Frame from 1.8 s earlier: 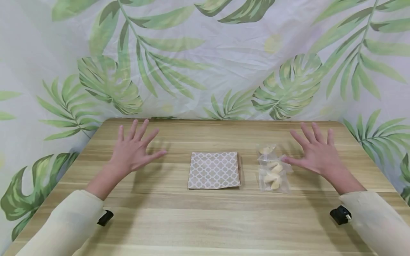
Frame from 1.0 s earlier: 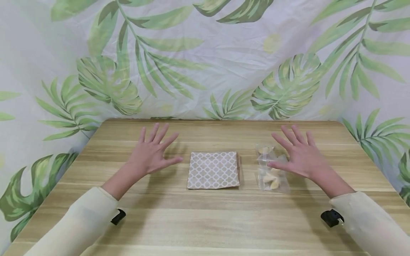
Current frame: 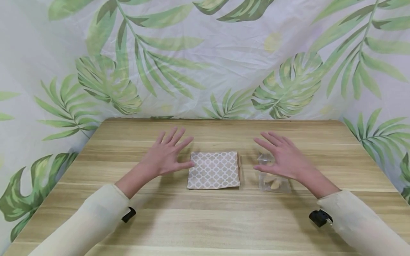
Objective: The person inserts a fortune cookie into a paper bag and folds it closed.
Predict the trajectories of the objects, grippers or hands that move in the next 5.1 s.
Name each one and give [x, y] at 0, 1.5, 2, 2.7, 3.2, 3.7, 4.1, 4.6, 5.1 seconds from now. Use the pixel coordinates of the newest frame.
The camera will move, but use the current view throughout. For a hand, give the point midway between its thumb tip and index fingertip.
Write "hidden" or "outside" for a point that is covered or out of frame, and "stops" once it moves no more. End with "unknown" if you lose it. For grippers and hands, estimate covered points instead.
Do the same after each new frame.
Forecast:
left hand: [186, 150] [203, 167] [201, 170] stops
right hand: [247, 152] [227, 164] [228, 169] [229, 169] [229, 173] [224, 169] [225, 165] stops

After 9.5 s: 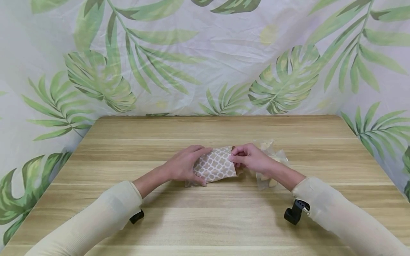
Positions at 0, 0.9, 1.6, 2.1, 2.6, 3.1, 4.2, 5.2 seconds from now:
fortune cookie in clear wrapper: hidden hidden [272, 164] [272, 164] [272, 164] [273, 161] [267, 157] [273, 153]
right hand: [222, 160] [230, 154] [248, 148] [259, 147] [269, 153] [272, 154] [255, 157] [264, 153]

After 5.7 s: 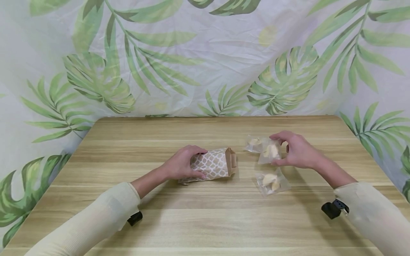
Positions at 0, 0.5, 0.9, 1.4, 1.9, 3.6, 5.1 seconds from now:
fortune cookie in clear wrapper: [270, 151] [263, 150] [260, 153] [254, 155] [247, 156] [238, 159] [232, 162]
right hand: [262, 150] [256, 149] [252, 152] [247, 154] [242, 155] [232, 157] [226, 160]

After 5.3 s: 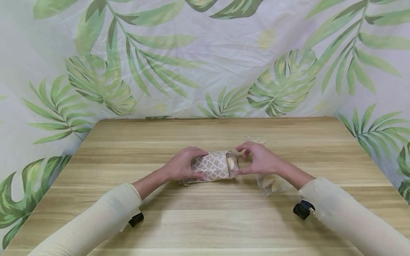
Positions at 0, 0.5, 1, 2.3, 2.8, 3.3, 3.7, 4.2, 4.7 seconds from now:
fortune cookie in clear wrapper: [271, 185] [271, 185] [271, 185] [271, 185] [271, 185] [271, 185] [272, 184] [272, 176] [272, 178]
right hand: [228, 160] [226, 163] [221, 165] [222, 161] [244, 154] [251, 165] [254, 175] [255, 163] [257, 167]

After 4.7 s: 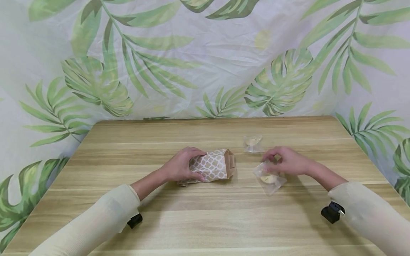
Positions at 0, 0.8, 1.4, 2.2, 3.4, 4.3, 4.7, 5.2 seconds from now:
fortune cookie in clear wrapper: [269, 178] [265, 173] [265, 174] [263, 175] [249, 165] [240, 161] [237, 160] [236, 163]
right hand: [254, 166] [258, 168] [260, 170] [258, 171] [248, 163] [238, 159] [236, 159] [235, 163]

